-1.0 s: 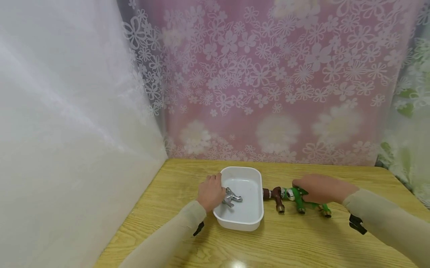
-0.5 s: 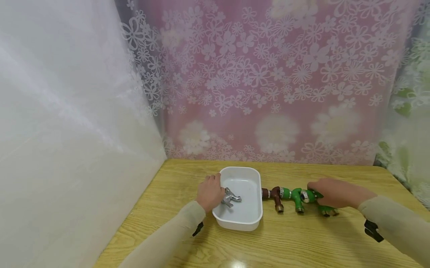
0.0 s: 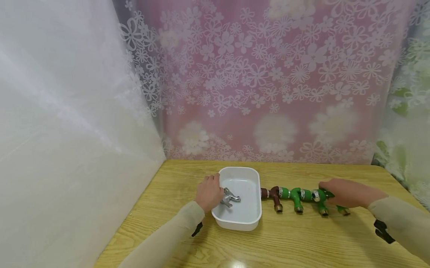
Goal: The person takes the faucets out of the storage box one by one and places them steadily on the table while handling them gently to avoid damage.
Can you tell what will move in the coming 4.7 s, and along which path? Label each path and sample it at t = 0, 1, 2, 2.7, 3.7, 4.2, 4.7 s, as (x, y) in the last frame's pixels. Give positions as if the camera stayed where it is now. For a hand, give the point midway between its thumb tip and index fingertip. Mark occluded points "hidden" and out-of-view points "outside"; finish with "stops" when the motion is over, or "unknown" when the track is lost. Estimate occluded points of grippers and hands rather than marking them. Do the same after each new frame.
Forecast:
green faucet: (327, 197) (339, 198) (337, 198) stops
right hand: (326, 199) (338, 199) (336, 197) (333, 192) (273, 185) (252, 187) (239, 190)

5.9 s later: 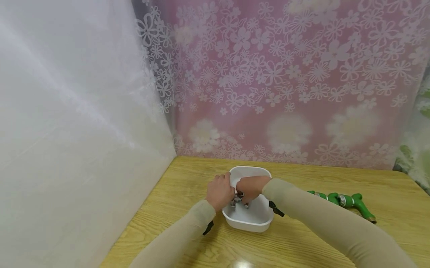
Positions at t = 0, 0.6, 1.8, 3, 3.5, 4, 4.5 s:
silver metal faucet: (240, 199) (241, 201) (259, 189) (312, 194) (345, 199) (359, 200) (374, 203)
right hand: (247, 200) (249, 202) (266, 191) (320, 200) (349, 202) (373, 209) (382, 209)

